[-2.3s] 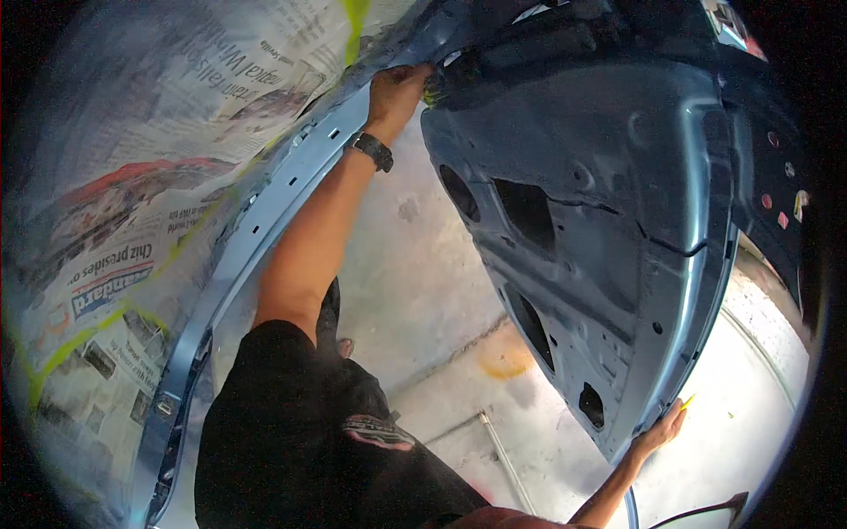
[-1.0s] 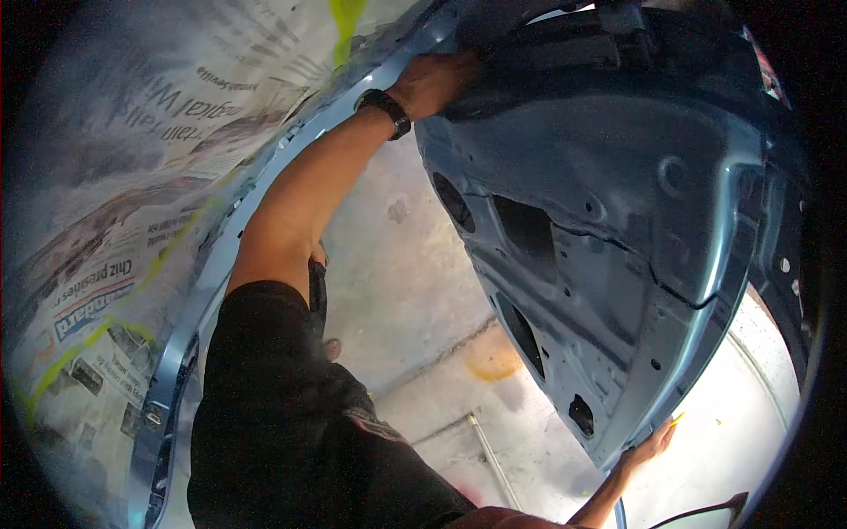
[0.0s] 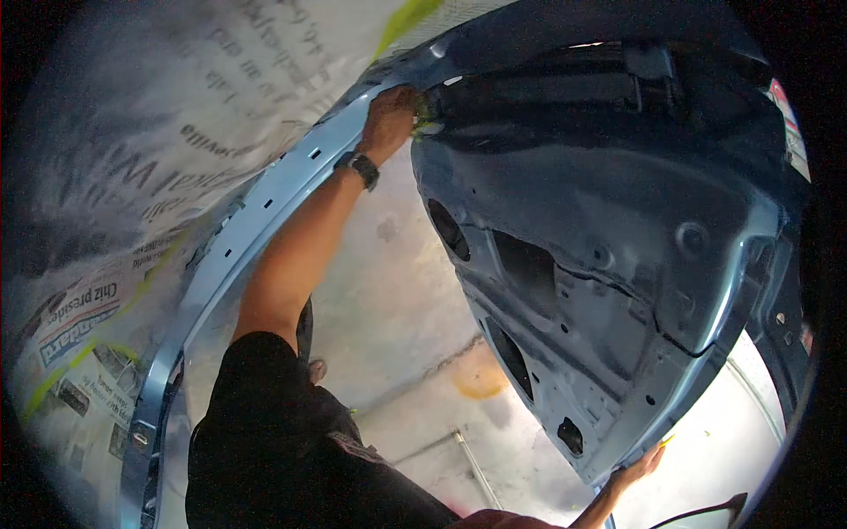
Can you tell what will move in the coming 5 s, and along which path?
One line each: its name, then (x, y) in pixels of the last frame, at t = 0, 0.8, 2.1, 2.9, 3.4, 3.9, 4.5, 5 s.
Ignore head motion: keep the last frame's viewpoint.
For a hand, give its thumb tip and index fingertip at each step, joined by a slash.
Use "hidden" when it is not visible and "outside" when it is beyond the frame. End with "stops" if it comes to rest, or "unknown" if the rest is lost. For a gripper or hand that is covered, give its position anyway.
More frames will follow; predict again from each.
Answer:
yellow utility knife: (666, 442) (666, 442) (647, 506) (359, 199) (360, 194) (358, 193) (358, 203) (395, 179)
crumpled wad of yellow-green masking tape: (425, 118) (379, 209) (379, 321) (347, 243) (333, 203) hidden hidden hidden
left hand: (415, 97)/(420, 103) (367, 181)/(375, 194) (382, 303)/(387, 307) (359, 210)/(366, 211) (378, 173)/(373, 167) (380, 175)/(373, 170) (383, 185)/(386, 179) (385, 180)/(387, 169)
right hand: (659, 444)/(659, 437) (660, 443)/(663, 436) (656, 489)/(660, 481) (364, 222)/(377, 197) (393, 114)/(399, 97) (443, 102)/(462, 80) (472, 112)/(473, 68) (464, 108)/(462, 71)

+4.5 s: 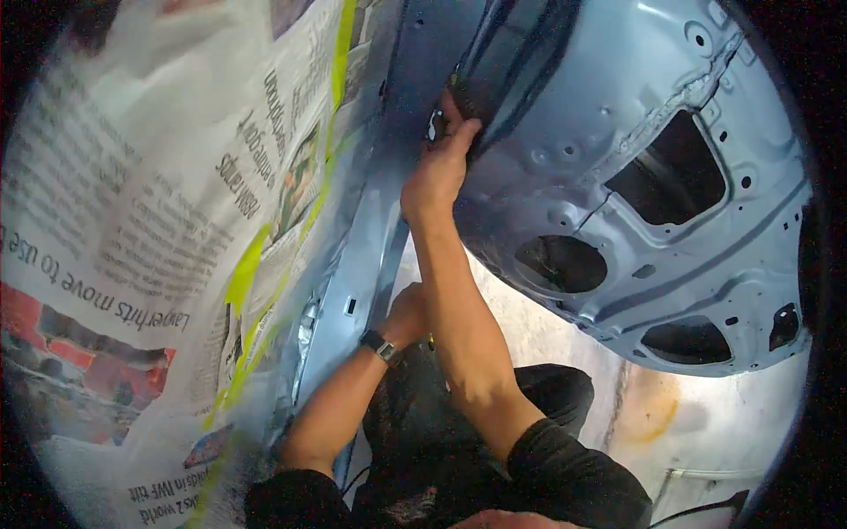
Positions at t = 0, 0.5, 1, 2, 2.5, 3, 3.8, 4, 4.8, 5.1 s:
yellow utility knife: (431, 344) (455, 284) (451, 286) (453, 287) (445, 296) (455, 294) (450, 286) (447, 309) (571, 470) (665, 488)
crumpled wad of yellow-green masking tape: hidden hidden hidden (433, 310) (432, 317) (448, 330) hidden hidden (582, 513) outside
left hand: (444, 307)/(442, 299) (446, 291)/(439, 280) (445, 309)/(440, 302) (446, 282)/(449, 285) (437, 287)/(449, 293) (459, 278)/(461, 297) (442, 306)/(438, 299) (440, 322)/(434, 321) (585, 495)/(569, 486) outside/(574, 515)
right hand: (481, 123)/(443, 97) (472, 124)/(437, 105) (476, 79)/(460, 63) (493, 297)/(478, 284) (473, 316)/(462, 304) (478, 300)/(473, 289) (454, 295)/(434, 303) (445, 311)/(425, 321) (578, 433)/(561, 446) (665, 493)/(645, 497)

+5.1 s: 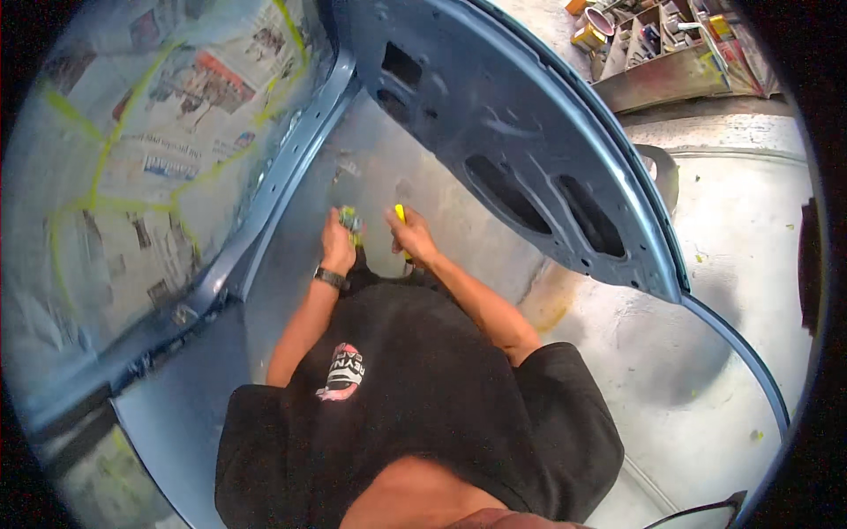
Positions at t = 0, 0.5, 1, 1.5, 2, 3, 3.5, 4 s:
yellow utility knife: (402, 225) (390, 307) (407, 364) (417, 378) (439, 375) (456, 381) (450, 374) (424, 381)
crumpled wad of yellow-green masking tape: (349, 222) (370, 297) (394, 372) (401, 382) (428, 380) stops
left hand: (340, 209)/(352, 207) (342, 293)/(374, 284) (370, 370)/(393, 356) (382, 384)/(395, 369) (418, 385)/(419, 371) (417, 372)/(418, 363) (447, 377)/(450, 367) (423, 383)/(425, 375)
right hand: (389, 214)/(389, 222) (382, 319)/(384, 312) (395, 372)/(390, 366) (413, 386)/(415, 377) (433, 383)/(432, 379) (440, 383)/(444, 380) (451, 356)/(436, 337) (582, 510)/(585, 506)

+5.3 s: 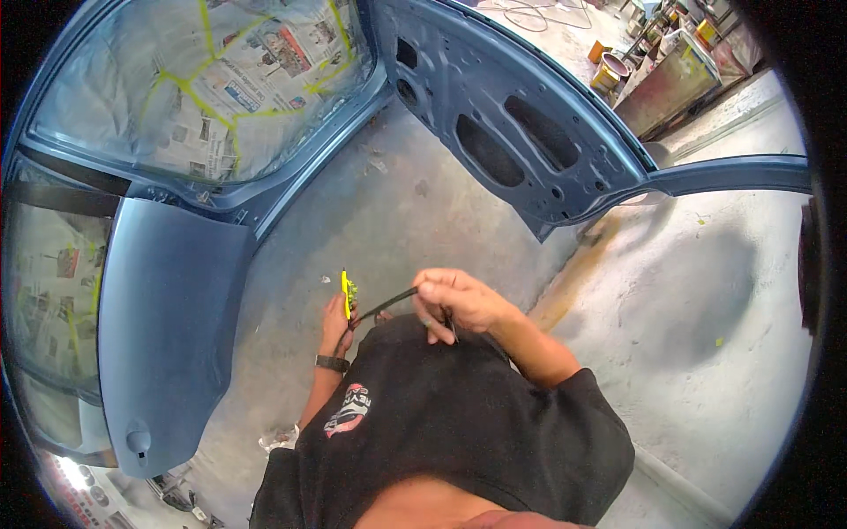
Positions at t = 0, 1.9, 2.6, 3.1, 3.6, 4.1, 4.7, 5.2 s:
yellow utility knife: (347, 294) (373, 282) (379, 271) (383, 278) (344, 298) (365, 333) (370, 312) (384, 304)
crumpled wad of yellow-green masking tape: (353, 294) (379, 284) (386, 270) (387, 299) (340, 311) (345, 335) (359, 327) (365, 321)
left hand: (342, 294)/(349, 296) (368, 282)/(373, 285) (373, 272)/(382, 274) (380, 296)/(381, 285) (325, 312)/(333, 303) (327, 328)/(340, 324) (340, 320)/(351, 308) (344, 317)/(358, 311)
right hand: (424, 286)/(412, 299) (715, 436)/(655, 439) (529, 356)/(488, 374) (378, 279)/(374, 280) (350, 277)/(345, 289) (339, 327)/(350, 331) (355, 312)/(359, 314) (365, 307)/(368, 311)

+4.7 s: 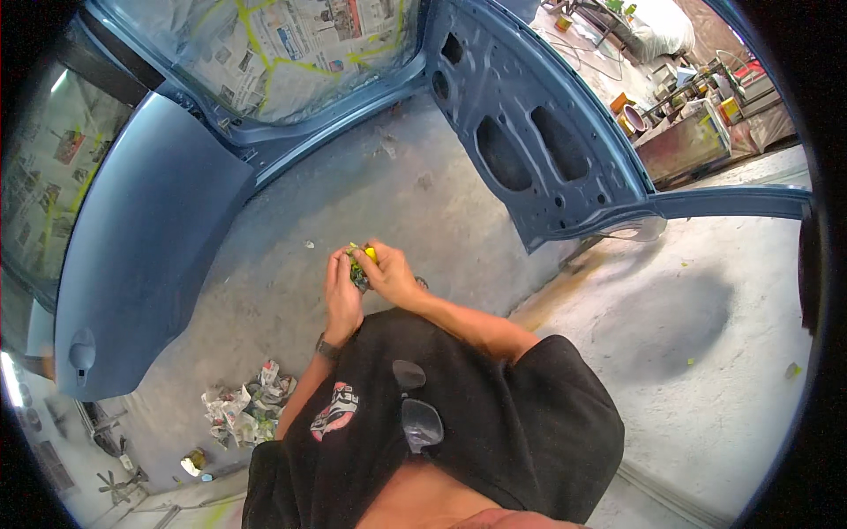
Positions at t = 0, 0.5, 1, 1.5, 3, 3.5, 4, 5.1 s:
yellow utility knife: (372, 257) (390, 248) (396, 245) (380, 266) (429, 234) (396, 255) (415, 234) (391, 252)
crumpled wad of yellow-green masking tape: (357, 268) (367, 261) (372, 266) (364, 272) (413, 221) (376, 241) (398, 227) (369, 248)
left hand: (342, 255)/(353, 248) (347, 252)/(362, 251) (357, 259)/(363, 250) (352, 245)/(359, 253) (344, 265)/(358, 262) (318, 250)/(366, 234) (317, 263)/(362, 254) (335, 257)/(357, 245)
right hand: (357, 252)/(360, 256) (372, 245)/(372, 252) (385, 240)/(388, 247) (368, 265)/(377, 275) (413, 225)/(415, 225) (374, 242)/(375, 244) (398, 232)/(402, 228) (370, 252)/(371, 252)

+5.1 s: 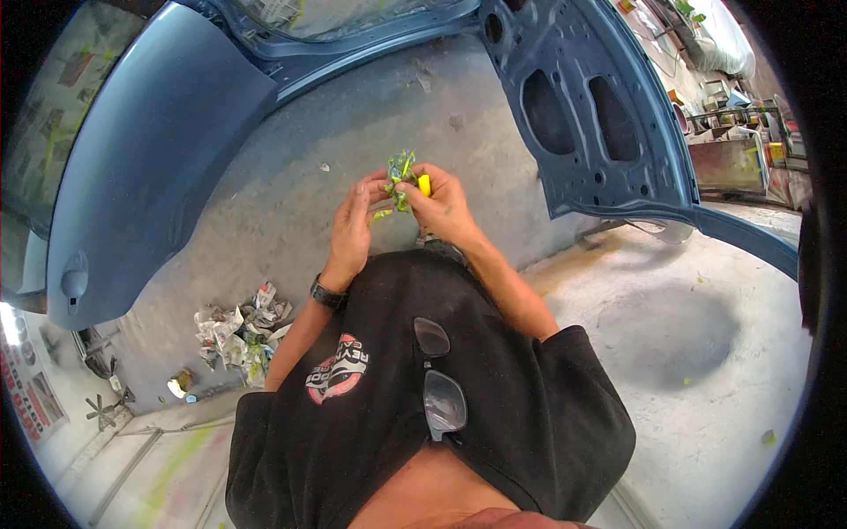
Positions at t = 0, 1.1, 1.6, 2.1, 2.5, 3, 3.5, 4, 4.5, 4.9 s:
yellow utility knife: (423, 190) (399, 200) (415, 193) (414, 184) (392, 188) (374, 213) (364, 206) (341, 213) (355, 218) (343, 227)
crumpled wad of yellow-green masking tape: (400, 181) (377, 191) (389, 181) (390, 178) (372, 188) (359, 203) (346, 214) (320, 224) (307, 215) (302, 236)
left hand: (360, 186)/(385, 176) (341, 163)/(390, 153) (389, 177)/(384, 168) (364, 177)/(363, 159) (363, 178)/(365, 174) (347, 197)/(352, 187) (348, 215)/(354, 212) (331, 228)/(327, 218) (288, 218)/(301, 213) (290, 227)/(304, 224)
right hand: (401, 186)/(400, 186) (379, 202)/(381, 197) (394, 186)/(396, 194) (399, 176)/(397, 167) (388, 192)/(383, 178) (364, 209)/(358, 187) (357, 209)/(365, 182) (333, 214)/(335, 196) (331, 219)/(334, 209) (318, 230)/(324, 214)

